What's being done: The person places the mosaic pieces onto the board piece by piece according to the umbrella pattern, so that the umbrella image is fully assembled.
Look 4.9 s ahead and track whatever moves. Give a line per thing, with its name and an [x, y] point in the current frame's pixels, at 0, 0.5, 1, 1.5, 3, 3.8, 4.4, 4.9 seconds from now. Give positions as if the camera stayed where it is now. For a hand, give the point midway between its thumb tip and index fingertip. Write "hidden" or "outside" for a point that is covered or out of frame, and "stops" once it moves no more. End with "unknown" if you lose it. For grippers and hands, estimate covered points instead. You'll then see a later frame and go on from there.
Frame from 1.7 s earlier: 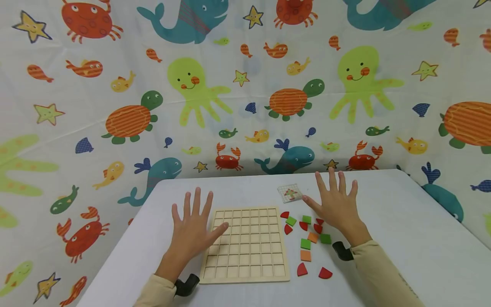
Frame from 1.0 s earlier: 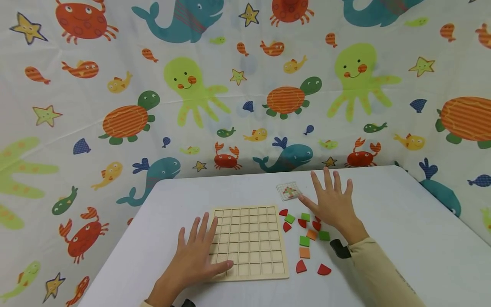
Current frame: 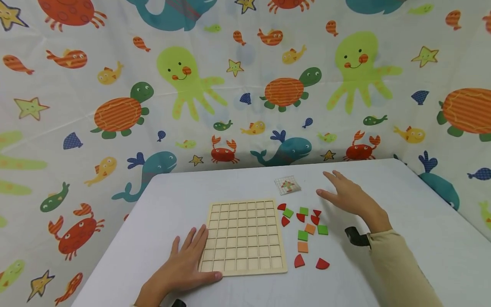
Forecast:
small red triangle tile: [317, 212] [317, 212] [317, 214] [317, 213] [312, 211] [266, 204] [244, 210] [242, 215]
right hand: [317, 185] [314, 209] [312, 216] [313, 216] [309, 211] [263, 203] [241, 209] [237, 212]

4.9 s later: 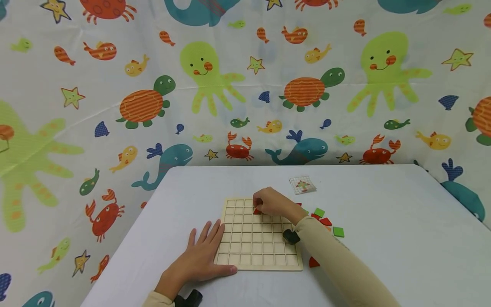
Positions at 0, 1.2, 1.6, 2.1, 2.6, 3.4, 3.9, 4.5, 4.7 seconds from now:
red quarter-circle tile: [326, 222] [326, 222] [326, 222] [326, 222] [328, 222] [329, 221] [324, 206] [278, 193] [258, 191]
right hand: [252, 209] [278, 194] [295, 192] [320, 207] [323, 223] [326, 225] [316, 209] [271, 191] [253, 189]

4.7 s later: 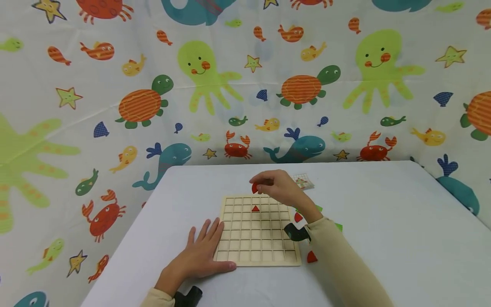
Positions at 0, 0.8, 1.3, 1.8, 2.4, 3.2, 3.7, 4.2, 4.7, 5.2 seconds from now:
red quarter-circle tile: [255, 188] [248, 213] stops
green square tile: [319, 208] [319, 208] [319, 208] [319, 208] [319, 208] [319, 208] [319, 208] [317, 205] [319, 195] [297, 181]
right hand: [250, 186] [244, 211] [244, 215] [244, 218] [246, 215] [291, 190] [315, 207] [315, 209] [317, 195] [296, 180]

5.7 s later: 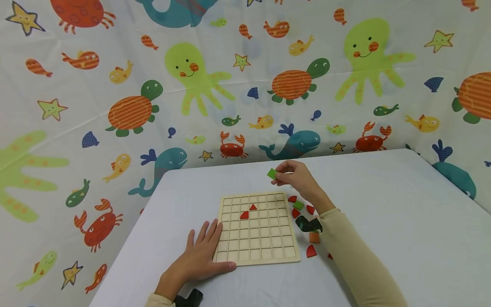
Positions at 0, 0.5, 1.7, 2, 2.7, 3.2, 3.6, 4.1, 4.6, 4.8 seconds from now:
green square tile: [272, 174] [258, 185] [253, 215] stops
right hand: [272, 173] [256, 185] [249, 213] [249, 215] [250, 217] [256, 201] [273, 194] [287, 197] [289, 202] [289, 201]

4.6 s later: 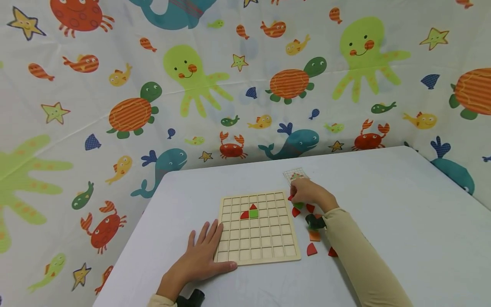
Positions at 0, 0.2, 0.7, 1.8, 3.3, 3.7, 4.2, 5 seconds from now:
red quarter-circle tile: [291, 199] [291, 198] [289, 191] [271, 202] [262, 212] stops
right hand: [288, 200] [288, 200] [284, 191] [267, 201] [258, 213] [256, 217] [265, 203] [291, 188]

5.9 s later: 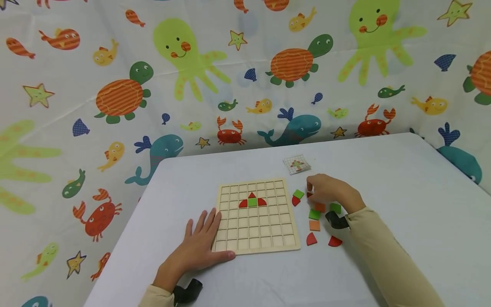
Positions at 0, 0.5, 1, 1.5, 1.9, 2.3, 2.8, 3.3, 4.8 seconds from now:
red quarter-circle tile: [310, 194] [310, 190] [303, 191] [272, 193] [245, 197] [232, 205] [234, 214] [234, 216] [234, 218]
right hand: [304, 199] [306, 197] [294, 186] [268, 193] [240, 196] [226, 203] [229, 211] [230, 213] [233, 201]

